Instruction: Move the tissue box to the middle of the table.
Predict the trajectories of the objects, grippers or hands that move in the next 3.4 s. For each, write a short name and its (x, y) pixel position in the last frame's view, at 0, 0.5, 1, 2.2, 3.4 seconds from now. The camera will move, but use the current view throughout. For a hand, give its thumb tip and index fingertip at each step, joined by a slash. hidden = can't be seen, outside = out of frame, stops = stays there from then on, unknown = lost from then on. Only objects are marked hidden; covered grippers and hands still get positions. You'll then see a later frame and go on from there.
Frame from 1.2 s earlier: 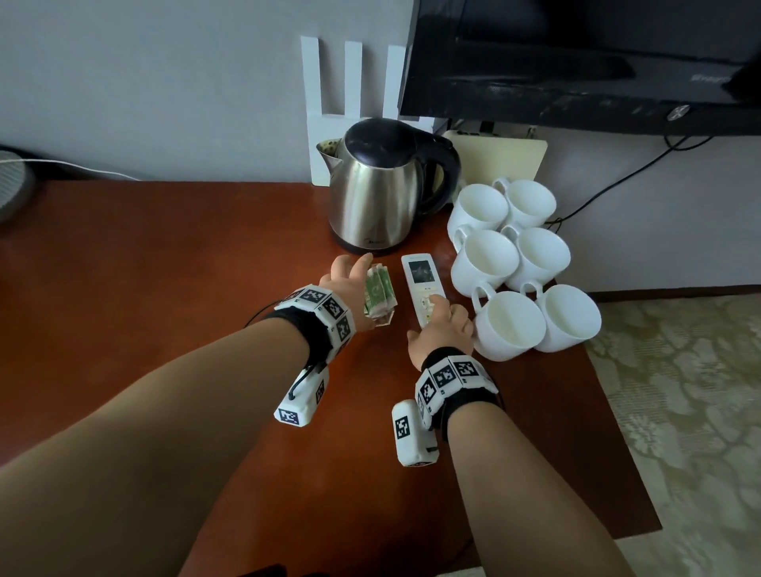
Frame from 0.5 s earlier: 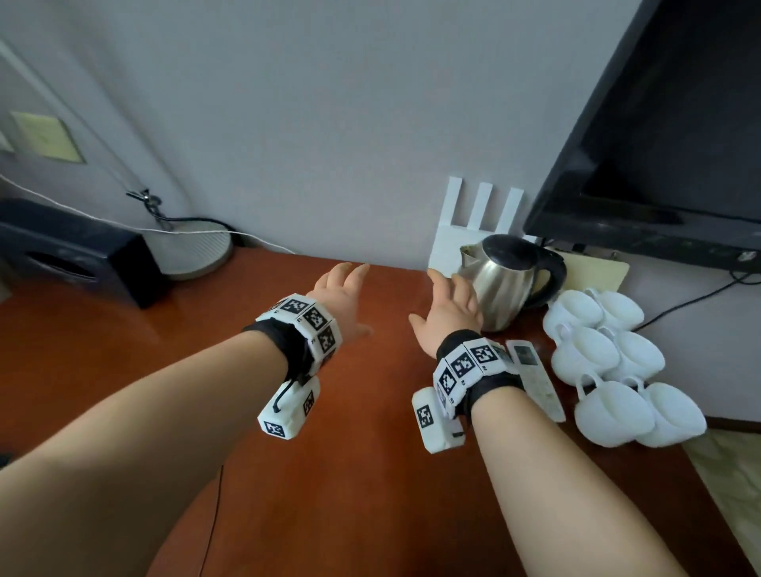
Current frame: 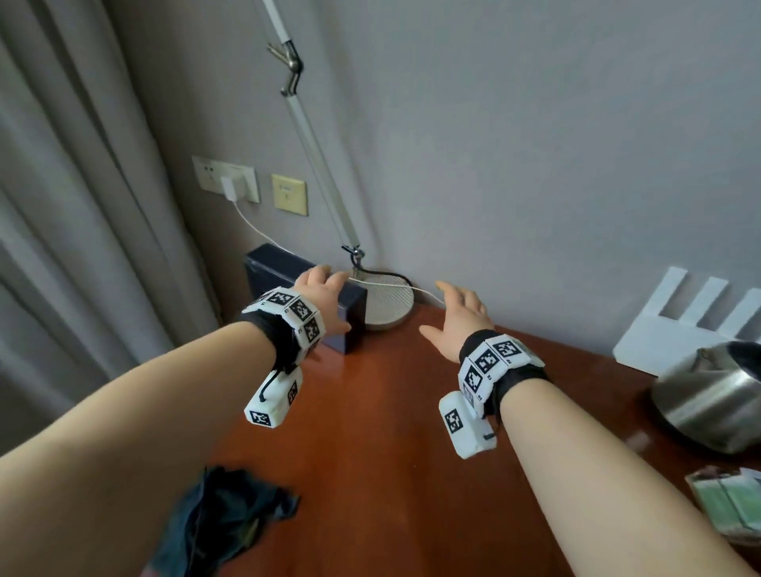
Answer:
dark blue tissue box: (303, 295) (303, 295) (338, 312) (530, 353) (528, 347)
left hand: (349, 325)/(346, 269) (294, 312)/(300, 271) (303, 313)/(303, 268) (494, 339)/(491, 303) (495, 318)/(485, 296)
right hand: (422, 326)/(439, 282) (330, 314)/(353, 265) (368, 337)/(379, 294) (600, 376)/(585, 330) (581, 349)/(613, 325)

